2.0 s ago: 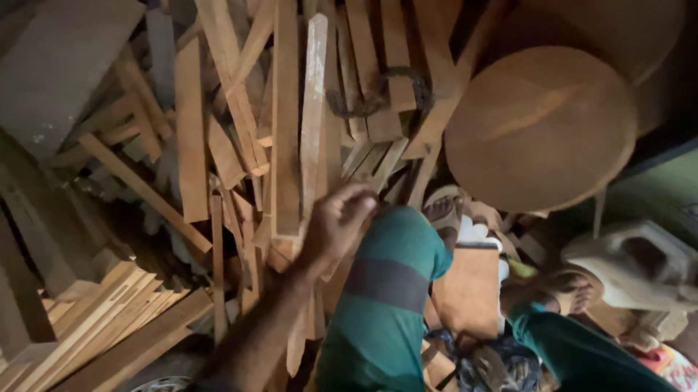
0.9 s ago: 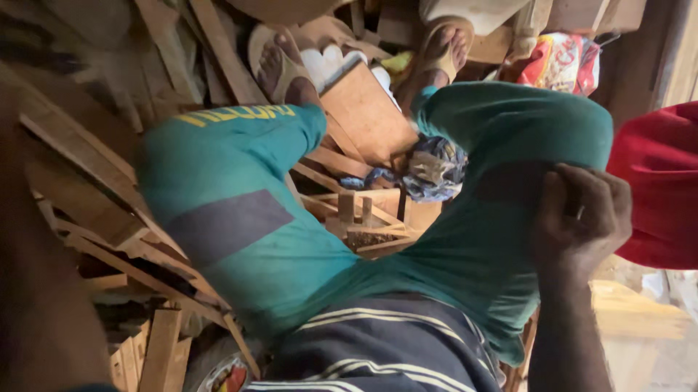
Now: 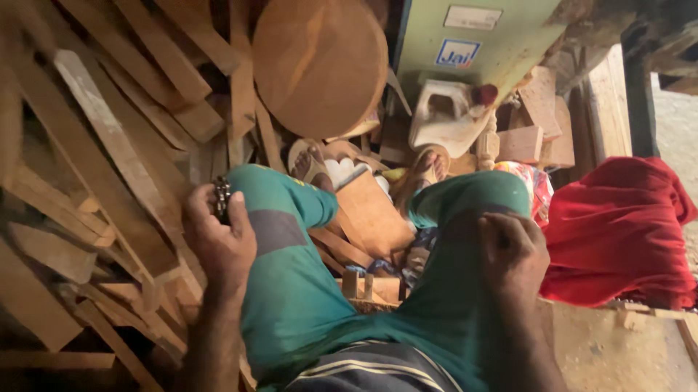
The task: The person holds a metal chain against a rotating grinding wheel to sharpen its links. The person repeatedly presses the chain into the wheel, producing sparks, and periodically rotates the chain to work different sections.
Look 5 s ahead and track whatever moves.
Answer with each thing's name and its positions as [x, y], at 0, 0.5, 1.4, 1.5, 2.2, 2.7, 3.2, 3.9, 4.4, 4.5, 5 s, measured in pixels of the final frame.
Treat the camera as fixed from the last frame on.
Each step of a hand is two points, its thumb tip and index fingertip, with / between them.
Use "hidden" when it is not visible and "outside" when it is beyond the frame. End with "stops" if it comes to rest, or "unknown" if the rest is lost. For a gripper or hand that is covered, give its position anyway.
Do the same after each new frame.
dark metal chain loop: [221, 199] [212, 210] [285, 112] [347, 88] [372, 133] [388, 125] [405, 131] outside outside outside outside
left hand: [240, 193]/[215, 186] [228, 201]/[204, 194] [290, 107]/[290, 84] [339, 107]/[348, 83] [362, 129]/[370, 102] [366, 130]/[386, 81] [414, 80]/[424, 57] outside outside outside outside
right hand: [486, 220]/[491, 216] [491, 217]/[496, 215] [459, 203]/[466, 182] [452, 174]/[465, 141] [407, 143]/[395, 153] [433, 83]/[415, 84] [431, 99]/[433, 66] outside outside outside outside

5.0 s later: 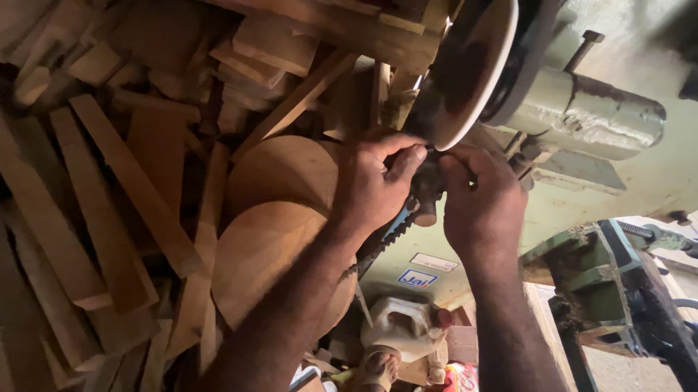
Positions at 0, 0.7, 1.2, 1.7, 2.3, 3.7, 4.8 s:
dark metal chain loop: [399, 226] [414, 235] [402, 229] [420, 244] [411, 236] [410, 239] [404, 235]
right hand: [450, 160]/[452, 147] [457, 152]/[459, 141] [460, 151]/[463, 149] [462, 151]/[464, 144] [457, 158]/[461, 153] [456, 161]/[460, 159] [462, 162]/[465, 156]

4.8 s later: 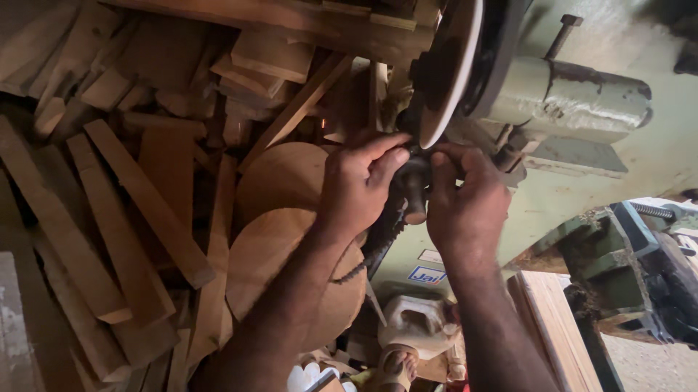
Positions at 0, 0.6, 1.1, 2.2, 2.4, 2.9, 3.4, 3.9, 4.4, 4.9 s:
dark metal chain loop: [390, 234] [408, 232] [383, 233] [384, 239] [401, 240] [391, 234] [398, 238] [391, 234] [405, 238] [390, 235]

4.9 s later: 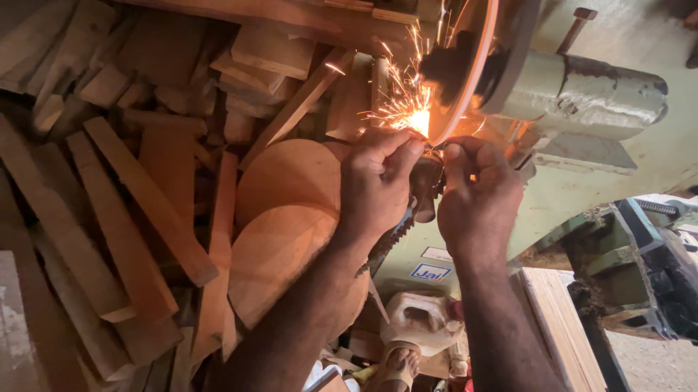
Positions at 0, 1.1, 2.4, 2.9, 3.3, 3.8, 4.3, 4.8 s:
left hand: [421, 142]/[422, 138] [414, 144]/[413, 137] [415, 143]/[408, 138] [414, 143]/[414, 135] [402, 157]/[402, 141] [413, 150]/[414, 142] stops

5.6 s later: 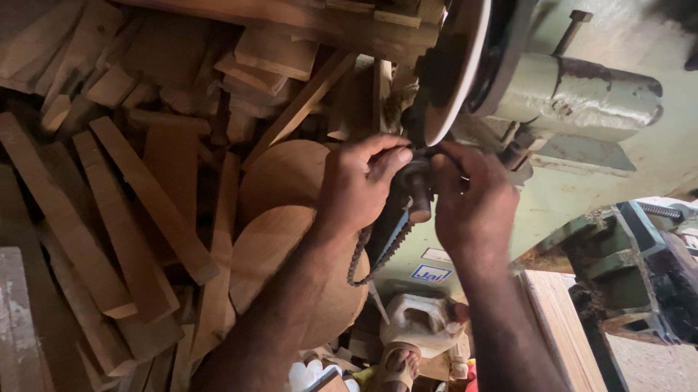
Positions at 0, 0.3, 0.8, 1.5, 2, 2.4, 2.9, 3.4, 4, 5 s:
right hand: [442, 158]/[448, 143] [445, 161]/[449, 146] [447, 155]/[449, 147] [449, 149]/[448, 140] [447, 153]/[448, 141] [444, 161]/[448, 150] [436, 161]/[442, 152] [441, 155]/[444, 150] [442, 155]/[445, 152] [437, 168]/[444, 156]

